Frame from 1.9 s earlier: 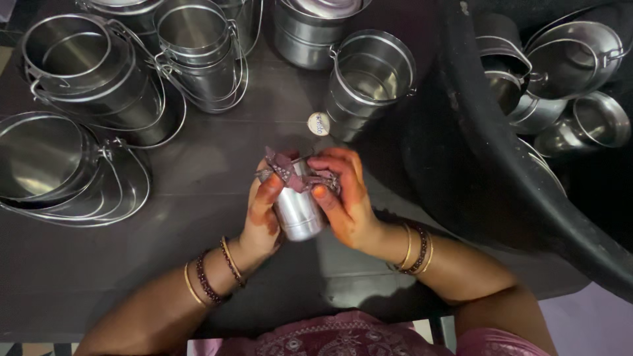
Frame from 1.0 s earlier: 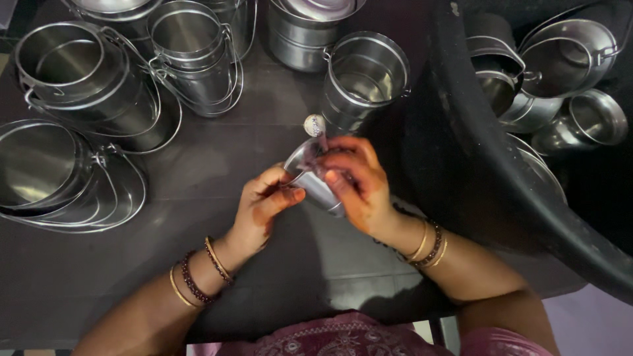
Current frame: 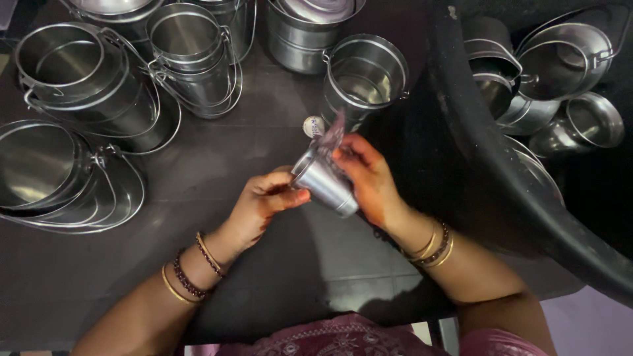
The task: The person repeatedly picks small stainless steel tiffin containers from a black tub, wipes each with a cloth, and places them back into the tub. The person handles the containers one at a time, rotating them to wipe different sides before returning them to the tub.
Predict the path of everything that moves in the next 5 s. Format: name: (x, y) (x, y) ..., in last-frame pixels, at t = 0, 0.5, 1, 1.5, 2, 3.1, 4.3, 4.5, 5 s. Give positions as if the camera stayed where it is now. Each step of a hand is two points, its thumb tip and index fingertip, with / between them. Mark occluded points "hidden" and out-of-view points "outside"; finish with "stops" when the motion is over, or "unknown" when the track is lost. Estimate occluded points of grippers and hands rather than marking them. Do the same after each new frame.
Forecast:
small steel tumbler: (324, 181) (304, 168) (316, 185) (302, 181) (337, 215) (342, 226) (580, 195) (557, 208) (626, 149)
maroon patterned cloth: (334, 138) (304, 181) (324, 143) (325, 163) (326, 184) (311, 159) stops
tall narrow-necked steel milk can: (565, 59) (565, 59) (565, 59) (565, 59) (565, 59) (565, 59) (565, 59) (565, 59) (559, 144)
left hand: (300, 197)/(308, 189) (305, 189)/(308, 175) (318, 219)/(304, 196) (309, 208)/(282, 158) (325, 236)/(318, 195) (354, 222)/(348, 165) (536, 239)/(515, 215) (541, 244)/(535, 214) (541, 244)/(547, 215)
right hand: (336, 153)/(329, 144) (307, 192)/(304, 174) (330, 157)/(322, 149) (333, 151)/(301, 157) (312, 181)/(297, 179) (400, 251)/(395, 229) (631, 228)/(611, 215) (613, 235)/(587, 212) outside

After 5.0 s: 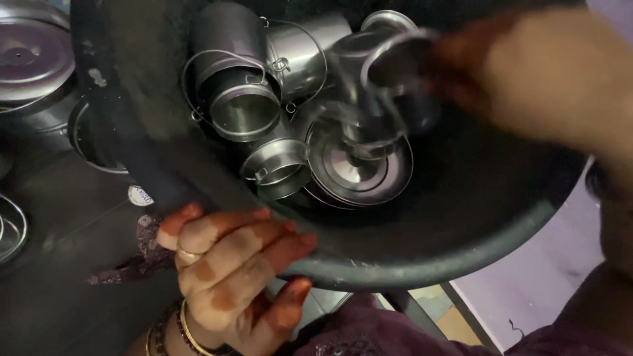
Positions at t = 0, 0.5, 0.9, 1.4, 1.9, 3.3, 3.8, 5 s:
small steel tumbler: (404, 74) (363, 6) (351, 9) (281, 10) (219, 38) stops
maroon patterned cloth: (140, 255) (140, 255) (140, 255) (140, 255) hidden (148, 202) (112, 277) (109, 261)
small ribbed steel pail with wire handle: (99, 138) (99, 138) (99, 138) (99, 138) (99, 138) (117, 268) (100, 300) (124, 310)
tall narrow-necked steel milk can: (364, 89) (412, 102) stops
left hand: (307, 287)/(307, 242) (313, 286)/(308, 246) (311, 288)/(312, 245) (294, 291)/(291, 243) (141, 224)/(106, 162) (134, 323)/(123, 341) (143, 343)/(132, 345) (196, 345)/outside
right hand: (452, 89)/(451, 62) (398, 13)/outside (361, 25)/(356, 8) (368, 40)/(344, 5) outside (123, 214)/(115, 211) outside/(66, 326) (78, 310)/(66, 285)

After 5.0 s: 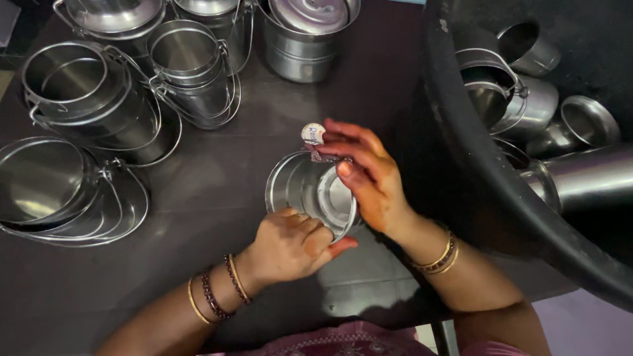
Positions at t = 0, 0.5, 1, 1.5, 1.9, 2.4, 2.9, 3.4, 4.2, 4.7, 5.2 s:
maroon patterned cloth: (326, 153) (338, 140) (311, 190) (341, 126) (336, 167) (343, 152) (313, 176) (348, 154) (328, 178) (342, 138) (300, 180)
small ribbed steel pail with wire handle: (314, 193) (295, 168) (314, 174) (309, 177) (318, 167) (322, 185) (306, 162) (318, 178) (300, 173) (304, 169) (322, 172)
left hand: (353, 249)/(317, 246) (307, 184)/(281, 200) (257, 199)/(293, 178) (336, 216)/(328, 204) (308, 196)/(311, 199) (336, 233)/(319, 225) (261, 166)/(285, 172) (308, 255)/(313, 218) (323, 233)/(298, 219) (296, 197)/(290, 207) (282, 198)/(311, 176)
right hand: (340, 166)/(323, 148) (342, 136)/(335, 132) (277, 263)/(272, 212) (345, 131)/(340, 124) (315, 199)/(306, 164) (339, 159)/(336, 148) (289, 223)/(287, 175) (324, 193)/(337, 151) (317, 211)/(318, 161) (340, 161)/(338, 140) (291, 229)/(290, 190)

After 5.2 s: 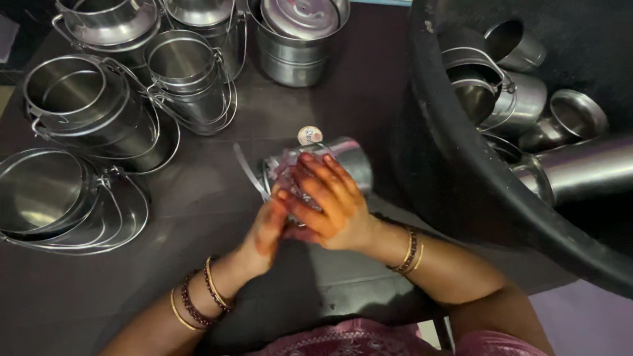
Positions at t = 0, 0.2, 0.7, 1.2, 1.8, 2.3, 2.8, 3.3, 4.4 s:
maroon patterned cloth: (295, 183) (314, 167) (335, 144) (297, 189) (325, 136) (324, 124) (308, 147) (319, 169) (359, 142)
small ribbed steel pail with wire handle: (316, 175) (310, 181) (295, 170) (297, 186) (285, 172) (280, 163) (277, 170) (265, 162) (252, 176)
left hand: (278, 201)/(306, 180) (329, 270)/(331, 220) (313, 222)/(278, 211) (312, 228)/(304, 192) (318, 226)/(278, 212) (297, 219)/(278, 199) (283, 182)/(275, 208) (221, 154)/(238, 159) (296, 212)/(252, 210)
right hand: (288, 232)/(286, 194) (307, 209)/(307, 177) (342, 138)/(339, 140) (304, 213)/(292, 187) (327, 157)/(325, 136) (325, 148)/(324, 132) (300, 194)/(300, 160) (305, 202)/(306, 173) (375, 157)/(380, 132)

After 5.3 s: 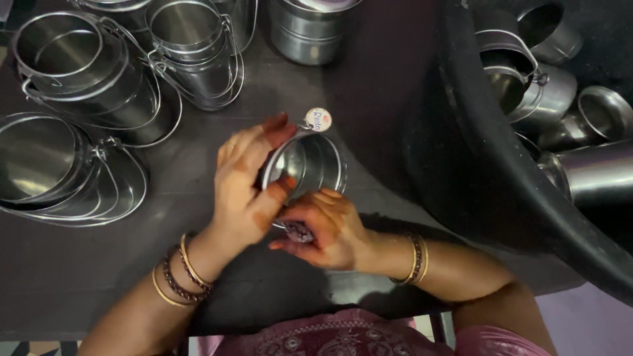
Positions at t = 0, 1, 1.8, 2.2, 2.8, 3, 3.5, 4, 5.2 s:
maroon patterned cloth: (299, 230) (305, 237) (287, 216) (321, 224) (303, 211) (309, 204) (291, 208) (313, 235) (304, 234)
small ribbed steel pail with wire handle: (300, 175) (290, 178) (272, 170) (292, 167) (287, 168) (287, 168) (287, 164) (288, 176) (284, 170)
left hand: (287, 182)/(284, 128) (302, 185)/(297, 140) (294, 200)/(303, 152) (315, 191)/(312, 145) (303, 166)/(315, 138) (301, 160)/(313, 137) (290, 159)/(302, 135) (319, 198)/(294, 137) (320, 201)/(340, 168)
right hand: (280, 247)/(286, 216) (283, 260)/(294, 231) (310, 216)/(311, 210) (308, 229)/(312, 209) (320, 224)/(314, 202) (323, 208)/(320, 186) (314, 229)/(307, 213) (300, 242)/(300, 218) (293, 222)/(279, 207)

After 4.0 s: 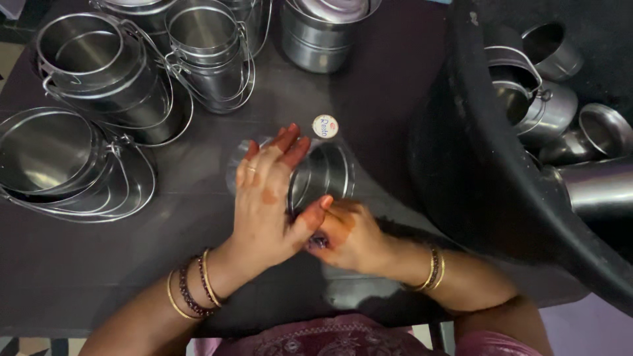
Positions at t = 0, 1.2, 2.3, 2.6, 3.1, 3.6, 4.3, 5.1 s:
maroon patterned cloth: (316, 237) (307, 236) (320, 224) (317, 230) (328, 245) (350, 185) (379, 117) (349, 166)
small ribbed steel pail with wire handle: (295, 178) (291, 172) (297, 185) (301, 183) (304, 182) (296, 159) (290, 154) (301, 161)
left hand: (326, 200)/(304, 139) (326, 203)/(347, 171) (328, 186)/(323, 157) (323, 185)/(325, 155) (345, 203)/(355, 173) (251, 142)/(253, 115) (287, 201)/(274, 186) (304, 176)/(300, 159)
right hand: (303, 244)/(304, 219) (296, 224)/(284, 209) (326, 193)/(323, 183) (318, 237)/(309, 219) (307, 211)/(304, 195) (366, 198)/(353, 182) (412, 129)/(388, 107) (346, 172)/(340, 146)

